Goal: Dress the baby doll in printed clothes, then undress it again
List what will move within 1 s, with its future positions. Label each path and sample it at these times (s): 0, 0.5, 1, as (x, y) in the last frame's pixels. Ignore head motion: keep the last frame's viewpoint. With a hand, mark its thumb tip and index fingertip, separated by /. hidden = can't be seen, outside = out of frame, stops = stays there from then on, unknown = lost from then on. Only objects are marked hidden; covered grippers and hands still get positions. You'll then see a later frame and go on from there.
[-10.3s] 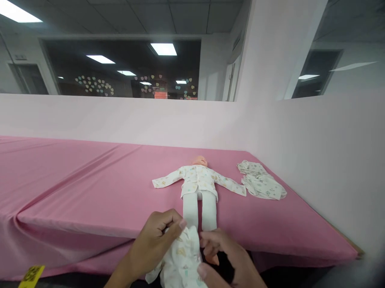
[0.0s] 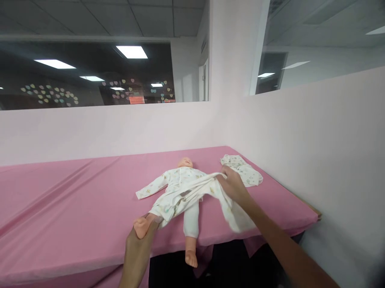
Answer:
printed white baby pants: (197, 192) (192, 216) (199, 223)
left hand: (158, 217)/(156, 216) (171, 257)/(164, 236) (196, 201)/(193, 199)
right hand: (219, 177)/(223, 181) (219, 219)/(220, 218) (222, 229)/(222, 236)

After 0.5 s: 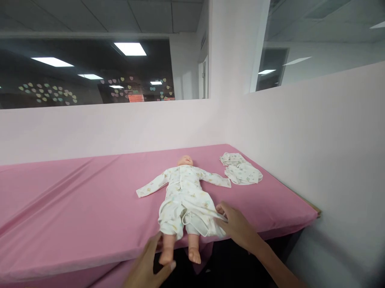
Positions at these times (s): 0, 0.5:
printed white baby pants: (191, 214) (199, 221)
left hand: (170, 254)/(164, 234) (195, 200)/(193, 197)
right hand: (219, 217)/(219, 216) (222, 227)/(221, 233)

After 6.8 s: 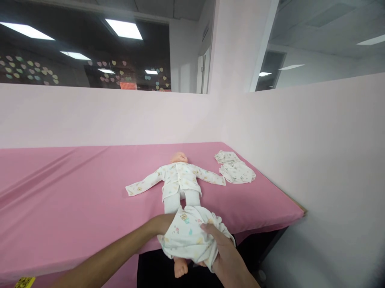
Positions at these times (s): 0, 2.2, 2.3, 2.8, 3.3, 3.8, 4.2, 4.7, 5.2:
printed white baby pants: (192, 234) (203, 239) (206, 237) (210, 233) (210, 234) (212, 231) (213, 231) (210, 228) (208, 232)
baby doll in printed shirt: (181, 189) hidden (187, 188) (187, 188) (187, 188) (187, 187) (189, 187) (188, 187) (186, 188)
left hand: (190, 241)/(183, 237) (200, 214)/(201, 218) (199, 212)/(200, 219) (212, 245)/(218, 231) (211, 243)/(214, 226) (207, 247)/(218, 223) (208, 235)/(210, 234) (204, 220)/(207, 216) (208, 222)/(209, 232)

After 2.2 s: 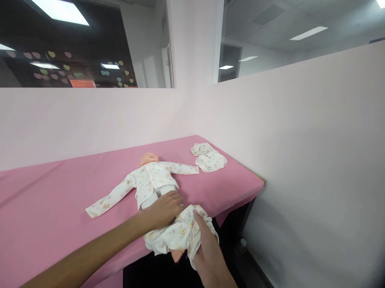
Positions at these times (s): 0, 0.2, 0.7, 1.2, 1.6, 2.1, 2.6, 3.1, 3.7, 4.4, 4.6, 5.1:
printed white baby pants: (182, 232) (183, 230) (185, 225) (186, 226) (187, 223) (186, 223) (183, 222) (183, 225) (178, 222) (175, 214) (172, 213) (165, 221)
left hand: (177, 210)/(178, 213) (175, 208)/(177, 215) (188, 236)/(193, 221) (186, 235)/(190, 217) (184, 239)/(191, 214) (183, 228)/(185, 227) (178, 215)/(181, 210) (182, 215)/(184, 225) (173, 212)/(179, 208) (170, 213)/(174, 206) (168, 210)/(172, 201) (150, 229)/(149, 226)

